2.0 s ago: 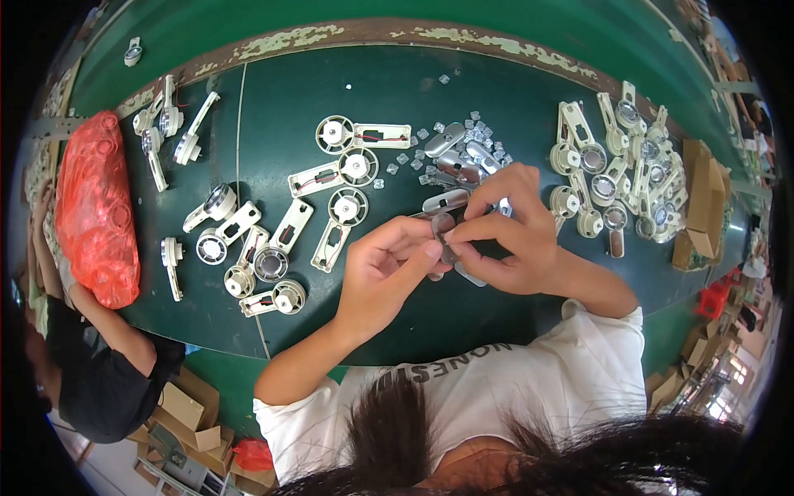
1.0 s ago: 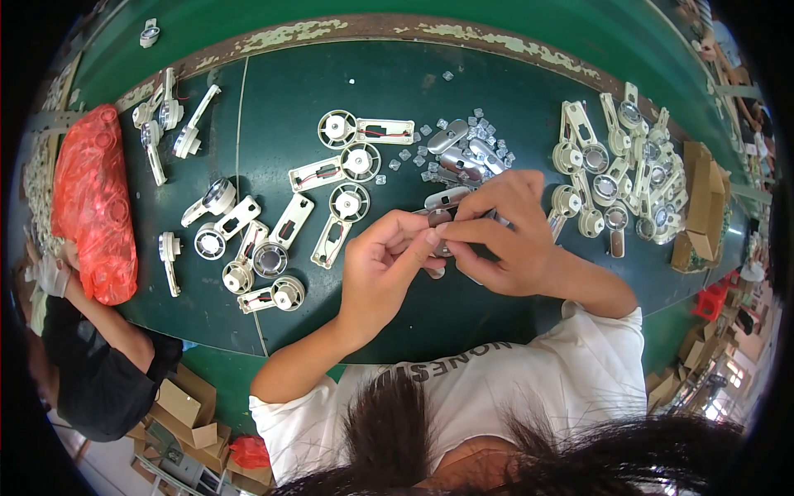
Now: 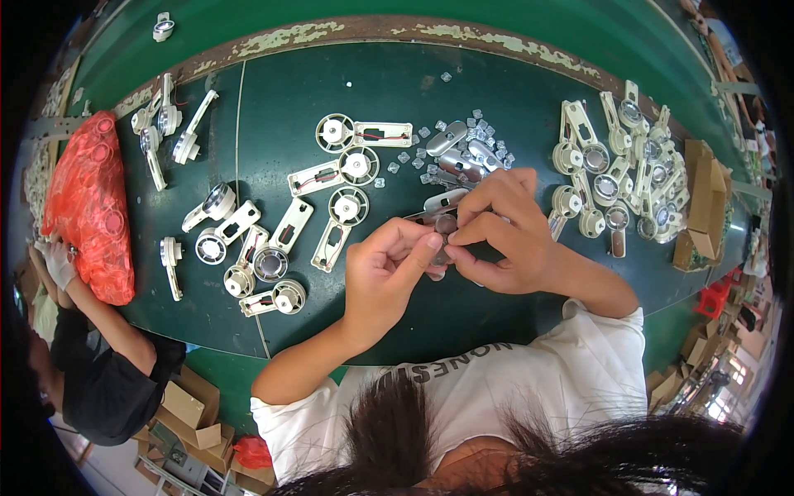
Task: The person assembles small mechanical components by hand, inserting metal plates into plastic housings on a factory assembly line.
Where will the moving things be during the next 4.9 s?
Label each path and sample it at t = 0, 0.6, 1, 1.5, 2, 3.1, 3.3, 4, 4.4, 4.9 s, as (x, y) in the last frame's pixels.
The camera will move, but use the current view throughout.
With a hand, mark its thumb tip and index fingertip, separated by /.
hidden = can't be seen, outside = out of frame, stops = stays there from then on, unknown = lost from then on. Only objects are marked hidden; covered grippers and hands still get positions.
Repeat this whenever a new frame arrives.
white plastic fan housing: hidden hidden outside (554, 86) (482, 234) (470, 229) (469, 232) (481, 253) (485, 245) hidden
left hand: (433, 239)/(437, 237) (440, 243)/(439, 238) (439, 241)/(442, 241) (435, 242)/(449, 231) (447, 246)/(456, 241) (446, 246)/(460, 239) (448, 249)/(462, 243) (469, 280)/(473, 258) (471, 274)/(482, 230) (435, 244)/(434, 205)
right hand: (459, 251)/(464, 242) (462, 255)/(470, 242) outside (599, 58)/(561, 59) (463, 226)/(467, 206) (446, 216)/(457, 198) (444, 217)/(454, 198) (456, 240)/(461, 222) (459, 231)/(463, 217) outside

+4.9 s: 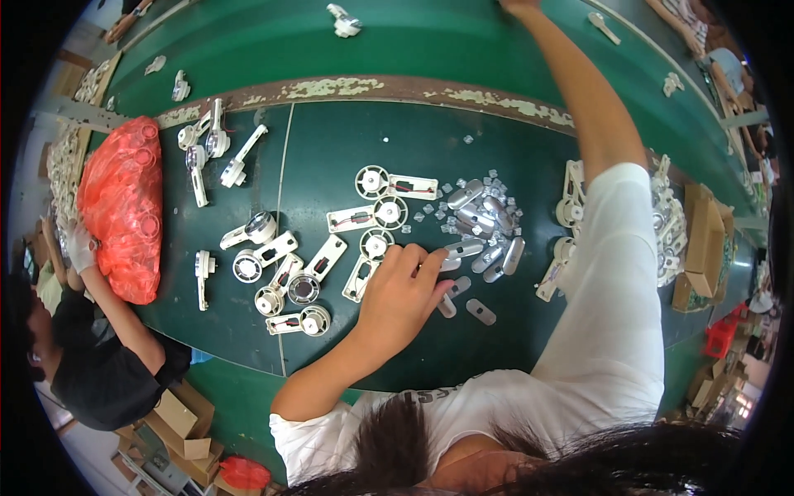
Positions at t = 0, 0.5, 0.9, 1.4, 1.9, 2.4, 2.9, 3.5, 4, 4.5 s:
silver oval plate: hidden hidden (443, 266) (446, 261) (438, 274) (443, 262) (446, 270) (442, 285) (448, 278) hidden
white plastic fan housing: (344, 21) (344, 21) (344, 21) (344, 21) (344, 21) (344, 21) (344, 21) (344, 21) (539, 210) (470, 271)
left hand: (443, 283)/(444, 249) (420, 275)/(422, 267) (431, 273)/(437, 264) (443, 275)/(447, 256) (446, 281)/(447, 265) (437, 273)/(436, 259) (440, 277)/(442, 267) (440, 278)/(438, 282) (440, 273)/(449, 270) (450, 286)/(463, 282)
right hand: outside (438, 217)/(434, 210) (479, 243)/(478, 234) (463, 271)/(456, 262) (460, 273)/(458, 262) (460, 272)/(455, 263) (457, 276)/(456, 266) (475, 53)/(460, 30) (551, 161)/(521, 150) (445, 266)/(451, 242)

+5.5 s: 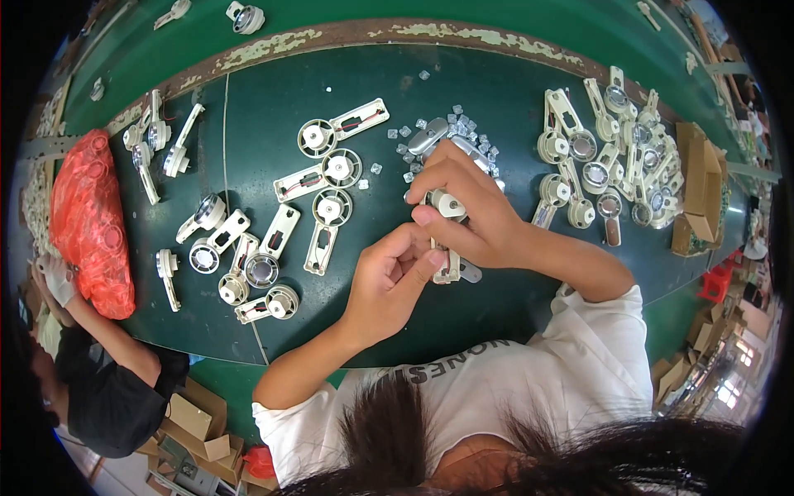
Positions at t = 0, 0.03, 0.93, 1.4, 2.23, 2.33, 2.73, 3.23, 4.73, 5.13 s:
white plastic fan housing: (445, 233) (446, 233) (440, 215) (433, 204) (455, 227) (451, 227) (455, 199) outside hidden hidden
silver oval plate: hidden hidden hidden hidden hidden hidden hidden (426, 256) (398, 224) (411, 223)
left hand: (438, 255)/(441, 250) (437, 253)/(440, 249) (429, 240)/(438, 221) (424, 232)/(431, 221) (439, 252)/(460, 233) (438, 248)/(461, 226) (434, 242)/(439, 242) (448, 255)/(443, 223) (389, 221)/(405, 207) (395, 222)/(398, 202)
right hand: (419, 221)/(421, 204) (418, 221)/(420, 204) (448, 224)/(419, 161) (437, 220)/(423, 169) (451, 201)/(442, 190) (446, 201)/(438, 191) (447, 185)/(458, 153) outside (498, 176)/(483, 157) (439, 231)/(428, 231)

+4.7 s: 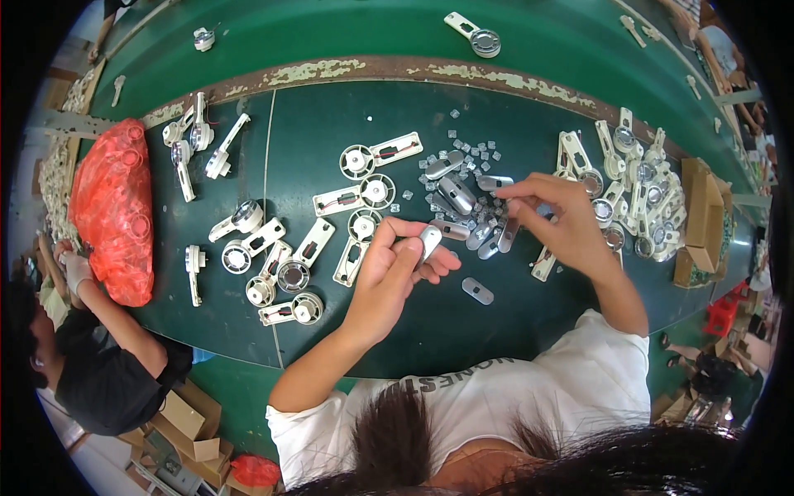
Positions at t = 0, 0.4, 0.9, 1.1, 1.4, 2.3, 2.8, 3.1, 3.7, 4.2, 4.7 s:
silver oval plate: (426, 244) (437, 244) (423, 252) (444, 249) (444, 248) (444, 242) (442, 248) (442, 248) (443, 243) (438, 256) (434, 259)
white plastic fan housing: (475, 36) (475, 36) (475, 36) (475, 36) (475, 36) (475, 36) (475, 36) (475, 36) (475, 36) (475, 36) (605, 67)
left hand: (417, 241)/(432, 230) (423, 242)/(425, 225) (430, 255)/(430, 230) (439, 263)/(427, 221) (462, 275)/(460, 234) (444, 259)/(444, 240) (439, 255)/(439, 246) (439, 256)/(435, 252) (442, 263)/(438, 250) (429, 253)/(425, 255) (430, 252)/(432, 255)
right hand: (514, 208)/(503, 190) (460, 254)/(452, 252) (465, 250)/(459, 247) (460, 255)/(454, 249) (453, 266)/(452, 256) (462, 254)/(457, 246) (456, 255)/(453, 241) (456, 252)/(458, 247) (450, 254)/(452, 243) (448, 264)/(446, 251) (605, 72)/(610, 62)

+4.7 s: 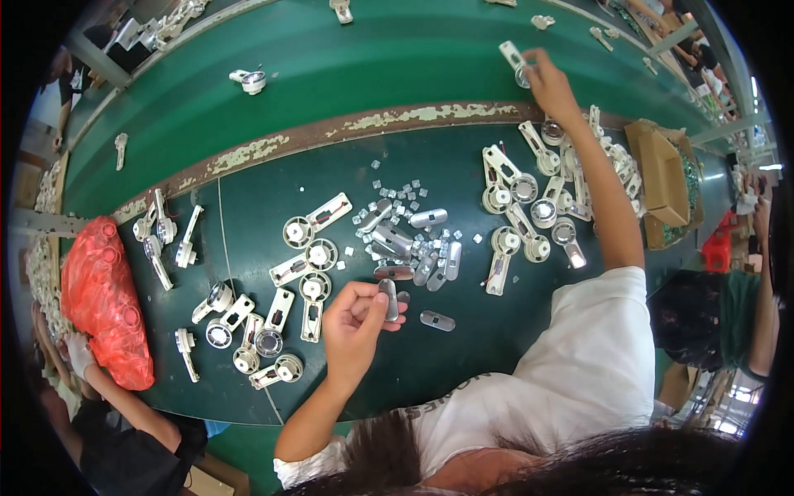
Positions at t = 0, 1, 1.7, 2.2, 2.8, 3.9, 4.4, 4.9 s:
silver oval plate: (388, 300) (404, 292) hidden hidden hidden hidden hidden hidden
white plastic fan housing: (517, 66) (416, 281) (410, 286) (408, 287) (405, 292) (416, 298) (420, 295) (420, 282)
left hand: (382, 295)/(386, 297) (394, 293)/(403, 282) (402, 302)/(416, 291) (405, 305)/(416, 292) (412, 311)/(422, 295) (419, 311)/(426, 294) (424, 313)/(428, 295) (443, 336)/(426, 306)
right hand: (523, 69)/(525, 57) (417, 227)/(395, 238) (395, 280)/(389, 264) (395, 272)/(398, 264) (394, 277)/(396, 269) (400, 271)/(403, 267) (402, 270)/(406, 268) (393, 260)/(396, 257)

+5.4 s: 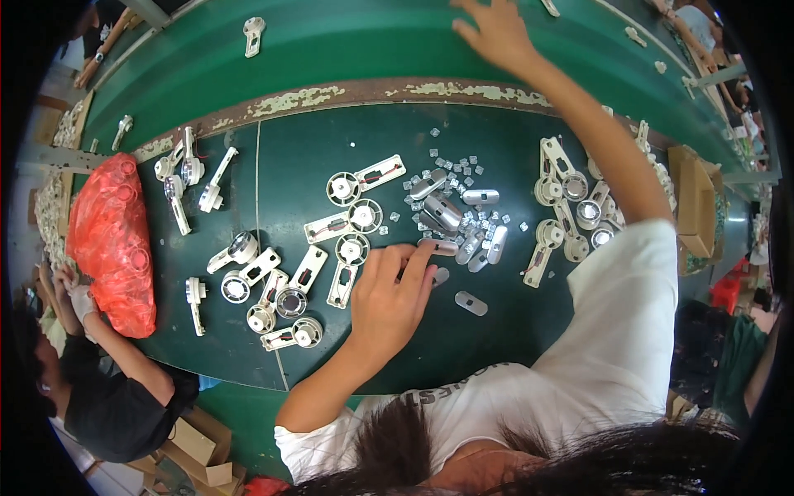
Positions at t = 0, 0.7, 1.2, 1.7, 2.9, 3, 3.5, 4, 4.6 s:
silver oval plate: (439, 247) (439, 248) (444, 261) (437, 252) (425, 268) (419, 268) (444, 265) (441, 279) (436, 270)
white plastic fan housing: (253, 36) (253, 36) (253, 36) (253, 36) (253, 36) (253, 36) (253, 36) (253, 36) (447, 54)
left hand: (429, 273)/(430, 245) (436, 264)/(431, 252) (442, 269)/(441, 271) (436, 267)/(436, 254) (449, 275)/(452, 260) (446, 272)/(449, 255) (438, 268)/(439, 235) (437, 279)/(447, 263) (433, 268)/(434, 252)
right hand: (460, 18)/(467, 4) (503, 174)/(507, 170) (459, 265)/(458, 256) (460, 262)/(454, 252) (464, 268)/(453, 265) (462, 266)/(453, 262) (459, 269)/(458, 260) (454, 106)/(462, 106) (426, 37)/(428, 25)

